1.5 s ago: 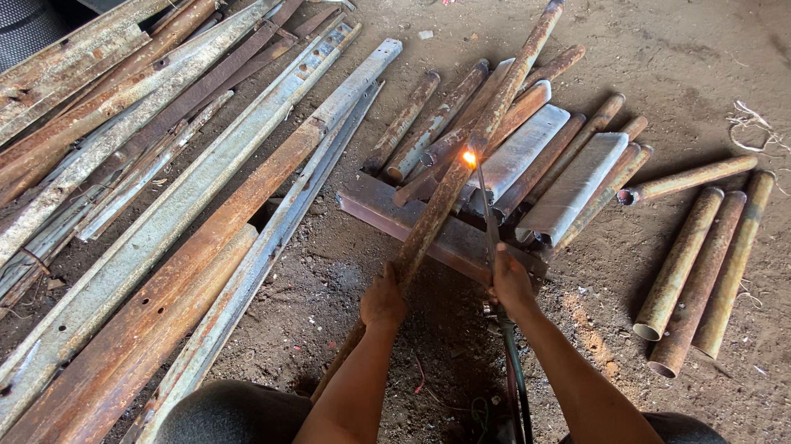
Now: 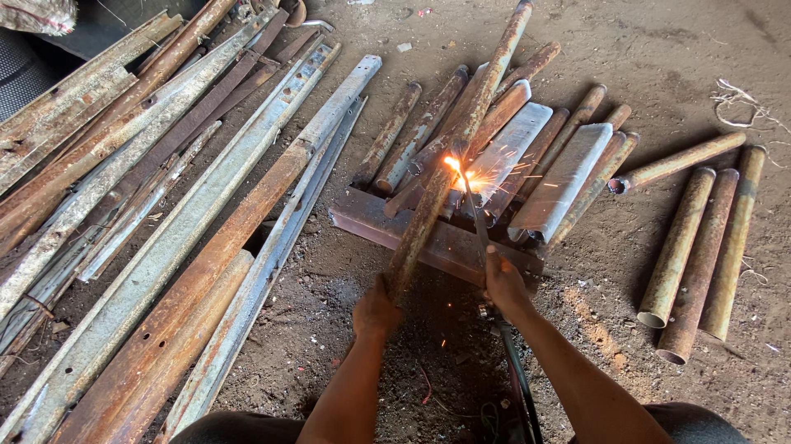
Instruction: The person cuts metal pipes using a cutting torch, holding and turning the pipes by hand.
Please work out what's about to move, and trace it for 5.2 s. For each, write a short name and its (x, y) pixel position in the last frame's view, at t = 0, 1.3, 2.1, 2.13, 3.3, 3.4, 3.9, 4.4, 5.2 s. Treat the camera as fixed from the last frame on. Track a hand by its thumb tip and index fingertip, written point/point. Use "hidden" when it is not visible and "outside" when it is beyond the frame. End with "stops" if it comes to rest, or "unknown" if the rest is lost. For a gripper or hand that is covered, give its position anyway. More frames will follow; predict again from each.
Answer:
long rusty metal pipe: (419, 232) (413, 233) (411, 233) (411, 233) (408, 231) (406, 232) stops
left hand: (398, 311)/(377, 273) (395, 310)/(379, 276) (395, 310)/(373, 274) (394, 310)/(373, 275) (390, 304)/(377, 283) (387, 303)/(373, 289) stops

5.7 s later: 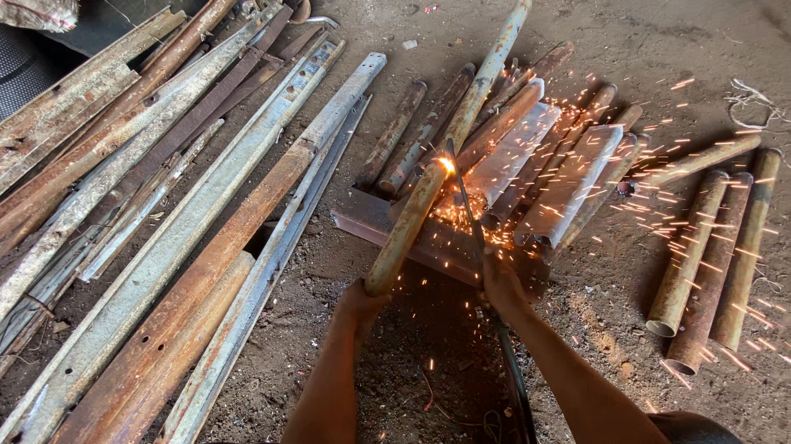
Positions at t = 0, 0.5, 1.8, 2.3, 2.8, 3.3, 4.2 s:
long rusty metal pipe: (405, 233) (405, 232) (401, 235) (401, 235) (400, 237) (397, 237) (390, 253)
left hand: (388, 301)/(370, 285) (388, 305)/(371, 285) (383, 304)/(373, 290) (383, 304)/(374, 286) (382, 304)/(367, 284) (376, 308)/(371, 289) (374, 289)/(363, 280)

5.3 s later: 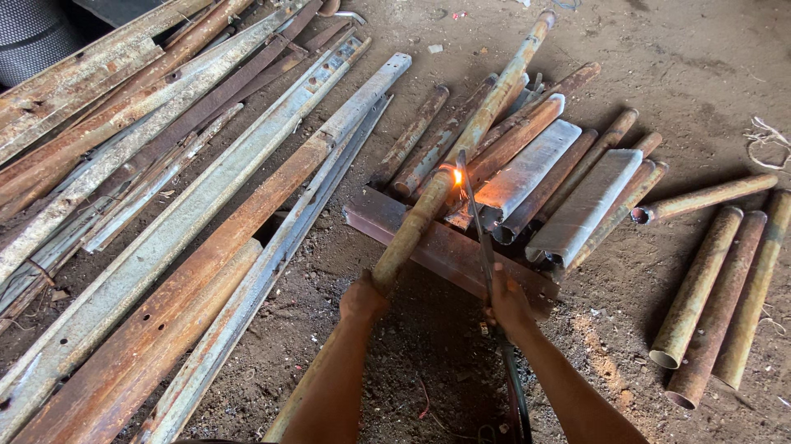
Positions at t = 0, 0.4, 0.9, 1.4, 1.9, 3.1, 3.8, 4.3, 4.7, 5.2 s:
cutting torch: (486, 250) (486, 251) (486, 252) (484, 251) (486, 248) (483, 255) (484, 255) (486, 254) (490, 252) (508, 245)
left hand: (381, 293)/(368, 275) (384, 295)/(369, 275) (383, 303)/(370, 276) (371, 303)/(357, 280) (375, 318)/(370, 293) (379, 317)/(375, 291) (378, 316)/(376, 292) (377, 316)/(377, 292) (376, 318)/(377, 293) (385, 299)/(380, 271)
right hand: (500, 265)/(486, 287) (499, 265)/(489, 292) (500, 266)/(484, 284) (498, 263)/(486, 293) (498, 263)/(486, 297) (497, 267)/(482, 290) (498, 267)/(483, 288) (500, 269)/(486, 292) (506, 266)/(483, 286) (524, 264)/(505, 295)

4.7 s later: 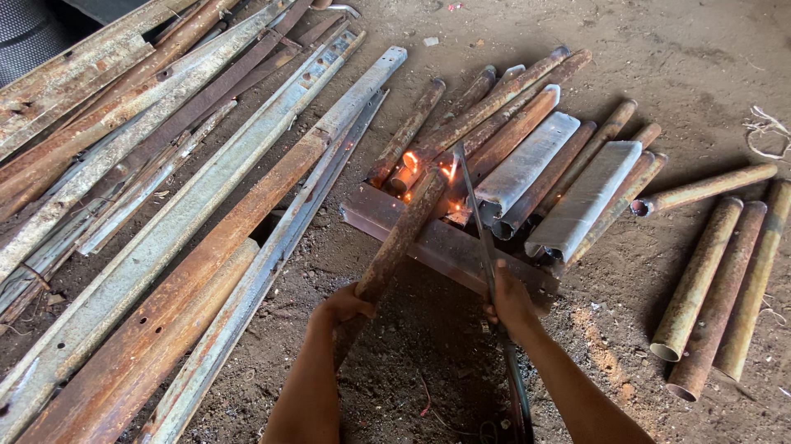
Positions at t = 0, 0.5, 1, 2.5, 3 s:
cutting torch: (487, 248) (505, 241) (521, 236) (505, 240) (507, 242)
long rusty metal pipe: (389, 254) (398, 238) (408, 223) (436, 237) (360, 242)
left hand: (374, 315)/(374, 290) (382, 295)/(377, 268) (392, 305)/(373, 262) (398, 332)/(382, 298) (363, 244)/(360, 229)
right hand: (504, 262)/(480, 282) (521, 260)/(502, 291) (536, 252)/(516, 283) (519, 254)/(500, 275) (523, 255)/(504, 280)

